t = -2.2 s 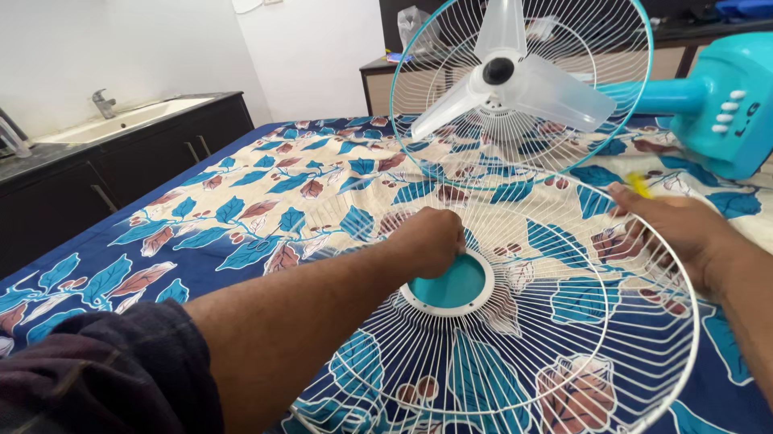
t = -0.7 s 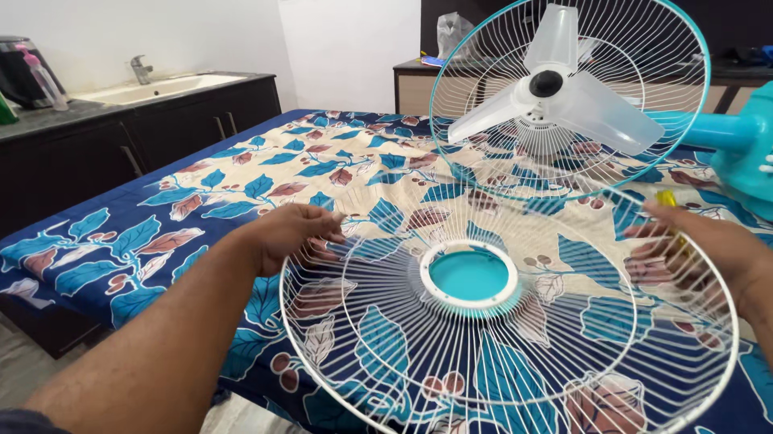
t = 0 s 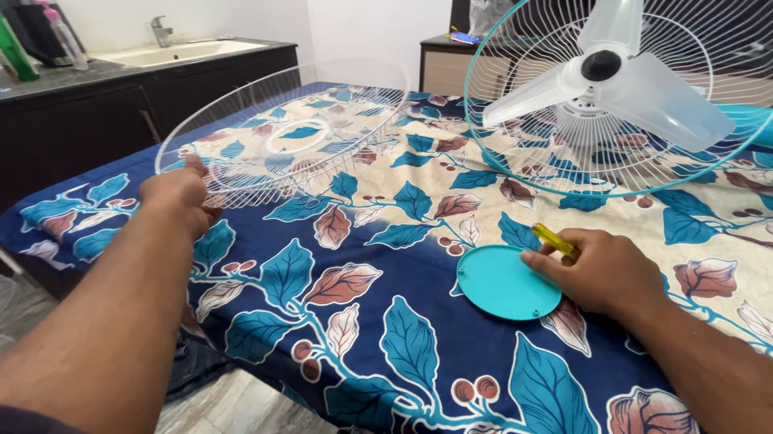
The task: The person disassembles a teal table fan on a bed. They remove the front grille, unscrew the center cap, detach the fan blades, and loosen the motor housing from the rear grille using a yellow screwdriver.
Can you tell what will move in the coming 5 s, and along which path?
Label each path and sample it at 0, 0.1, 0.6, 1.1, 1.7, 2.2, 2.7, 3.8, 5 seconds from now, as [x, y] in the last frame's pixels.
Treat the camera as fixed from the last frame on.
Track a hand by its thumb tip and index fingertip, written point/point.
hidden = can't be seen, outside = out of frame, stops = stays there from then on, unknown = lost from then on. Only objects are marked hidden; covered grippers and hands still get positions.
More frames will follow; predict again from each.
round teal center cap: [507, 282] [507, 282] [507, 282] [507, 282] [493, 232] [325, 131] stops
yellow screwdriver: [556, 241] [555, 243] [556, 246] [551, 240] [557, 235] [551, 244] [533, 251] [279, 201] [262, 202]
left hand: [190, 158]/[193, 177] [203, 152]/[205, 171] [296, 149]/[291, 158] [449, 222]/[458, 235] [441, 206]/[424, 227] [383, 173]/[384, 184] [519, 251]/[502, 246] [270, 210]/[257, 189] [437, 131]/[450, 152]
right hand: [526, 263]/[550, 258] [525, 264]/[551, 256] [535, 256]/[555, 258] [535, 247]/[546, 249] [540, 240]/[552, 248] [539, 254]/[553, 249] [535, 263]/[526, 245] [546, 249]/[560, 248] [648, 169]/[627, 198]

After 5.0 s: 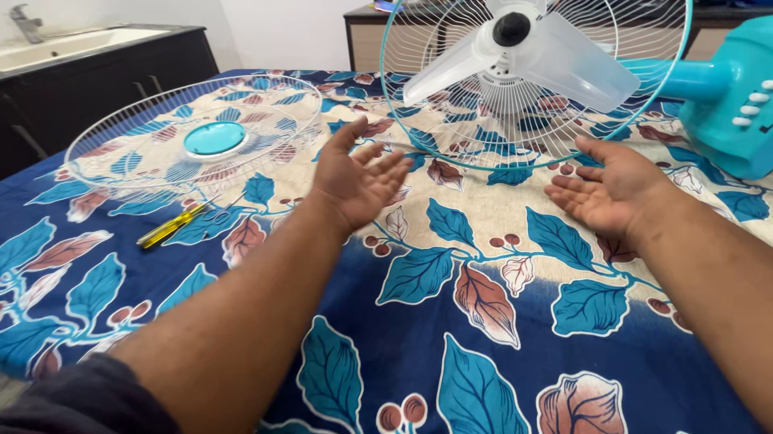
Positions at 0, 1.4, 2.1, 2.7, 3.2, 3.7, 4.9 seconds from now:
teal table fan body with rear grille: [524, 94] [551, 138] [557, 147] [552, 158] stops
translucent three-blade propeller: [524, 46] [540, 84] [550, 103] [524, 97] [515, 92] [522, 92] [515, 91]
black blade knob: [511, 30] [540, 55] [558, 75] [551, 77] [544, 69] [552, 68] [544, 65]
left hand: [360, 124]/[383, 144] [319, 138]/[402, 128] [382, 165]/[379, 174] [424, 179]/[419, 143] [416, 179]/[421, 149] [455, 217]/[423, 156] [503, 254]/[438, 186]
right hand: [583, 141]/[567, 172] [639, 218]/[619, 201] [716, 154]/outside [533, 86]/[574, 77] [530, 78]/[558, 60] [524, 75]/[585, 85] [530, 66]/[576, 83]

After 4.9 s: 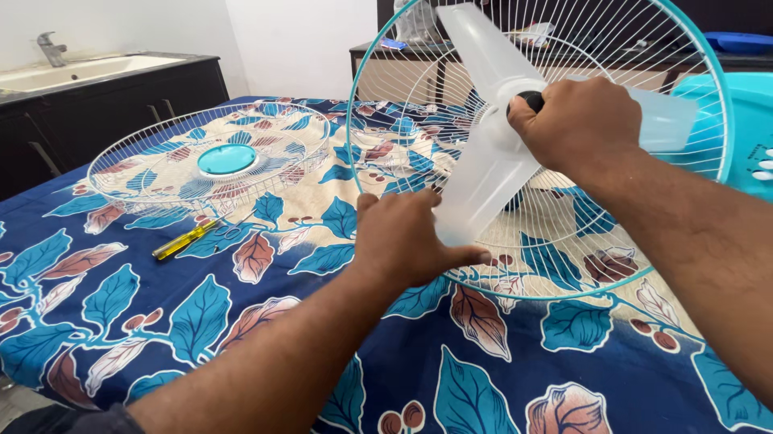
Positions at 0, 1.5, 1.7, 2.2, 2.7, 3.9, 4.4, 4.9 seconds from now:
translucent three-blade propeller: [501, 127] [503, 140] [500, 139] [496, 128] [499, 132] [501, 130] [499, 129] [532, 118]
black blade knob: [527, 105] [523, 115] [514, 111] [515, 111] [516, 111] [519, 110] [521, 111] [506, 170]
left hand: [489, 267]/[434, 207] [481, 168]/[461, 156] [499, 193]/[493, 194] [506, 210]/[505, 224] [512, 215]/[509, 224] [515, 217]/[508, 224] [513, 216]/[508, 221] [456, 175]/[459, 180]
right hand: [514, 106]/[555, 120] [528, 121]/[517, 94] [519, 139]/[553, 139] [495, 146]/[542, 107] [507, 156]/[540, 154] [499, 150]/[551, 118] [515, 141]/[521, 80] [475, 193]/[496, 157]

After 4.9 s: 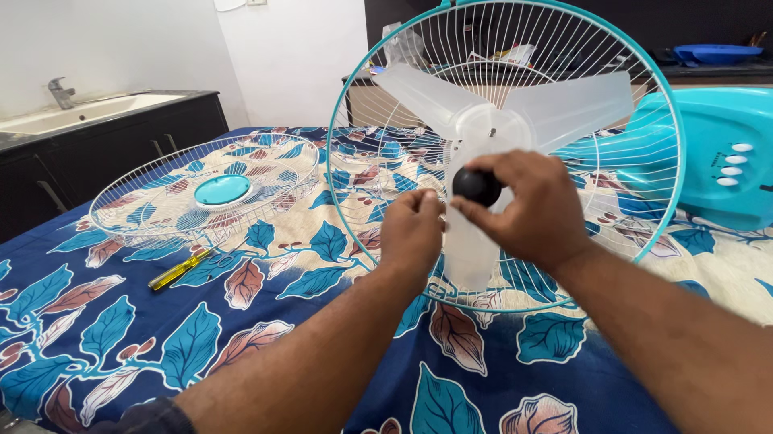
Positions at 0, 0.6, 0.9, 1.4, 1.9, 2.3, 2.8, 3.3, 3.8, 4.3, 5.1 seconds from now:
teal table fan body with rear grille: [592, 163] [592, 163] [592, 163] [592, 163] [592, 163] [592, 163] [592, 163] [592, 163] [592, 163] [463, 186] [498, 184]
translucent three-blade propeller: [490, 135] [490, 135] [490, 135] [490, 135] [490, 135] [494, 139] [493, 142] [486, 136] [490, 138] [492, 133] [469, 142]
black blade knob: [476, 186] [331, 206] [314, 218] [290, 236] [269, 251] stops
left hand: [439, 191]/[442, 196] [352, 200]/[341, 190] [290, 247]/[286, 240] [297, 225]/[293, 220] [440, 186]/[413, 165] [477, 233]/[459, 195] [474, 234]/[464, 204] [490, 241]/[483, 228] [364, 211]/[326, 210] [365, 221]/[368, 211] [350, 203]/[328, 202]
right hand: [454, 208]/[472, 173] [471, 235]/[532, 179] [475, 243]/[526, 199] [476, 241]/[525, 196] [520, 205]/[570, 176] [484, 190]/[511, 123] [483, 192]/[506, 128] [501, 152]/[557, 121] [501, 121]/[480, 142] [502, 121]/[502, 136] [506, 159]/[494, 140]

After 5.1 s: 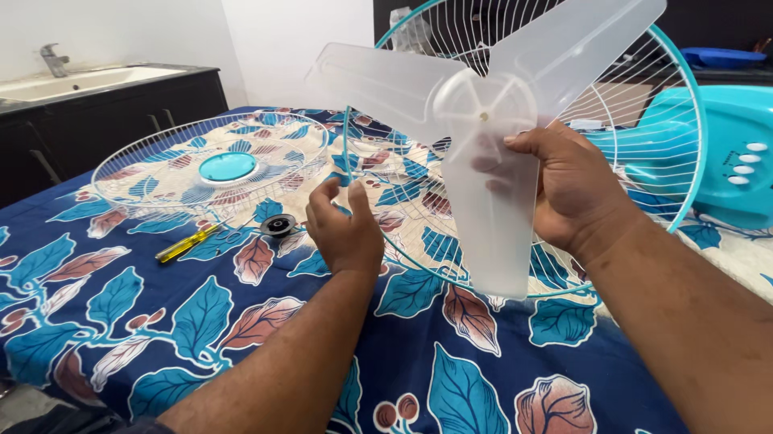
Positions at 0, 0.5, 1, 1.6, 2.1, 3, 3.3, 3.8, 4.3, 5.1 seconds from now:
teal table fan body with rear grille: [628, 151] [628, 151] [628, 151] [628, 151] [628, 151] [628, 151] [628, 151] [487, 174] [466, 176] [469, 178]
translucent three-blade propeller: [484, 116] [378, 130] [80, 170] outside [30, 250] [56, 245] stops
left hand: [357, 181]/[335, 180] [393, 238]/[398, 221] [165, 255]/[152, 239] [39, 250]/outside [102, 248]/[80, 264] [202, 234]/[175, 222] [319, 205]/[288, 189] [383, 214]/[362, 186] [387, 232]/[363, 188] [384, 238]/[363, 188]
right hand: [515, 139]/[504, 122] [411, 140]/[397, 129] [201, 269]/[207, 241] [280, 288]/[297, 241] [275, 285]/[294, 246] [290, 261]/[298, 238] [356, 227]/[365, 215] [500, 173]/[538, 139] [472, 155]/[516, 132] [491, 168]/[492, 131]

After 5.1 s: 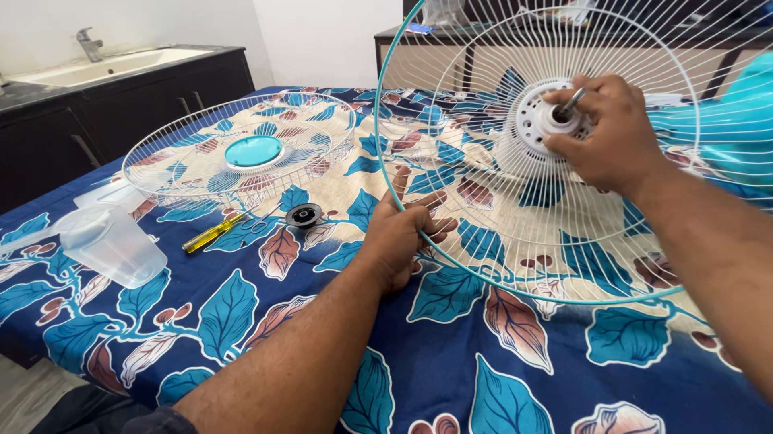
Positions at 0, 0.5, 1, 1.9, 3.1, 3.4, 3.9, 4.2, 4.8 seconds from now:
left hand: [427, 227]/[401, 171] [428, 212]/[409, 176] stops
right hand: [550, 147]/[553, 104] [546, 144]/[590, 120] [581, 137]/[586, 117] [543, 137]/[570, 107] [556, 141]/[548, 109] [595, 126]/[593, 104] [536, 139]/[586, 118] [552, 146]/[586, 106] [541, 141]/[593, 116]

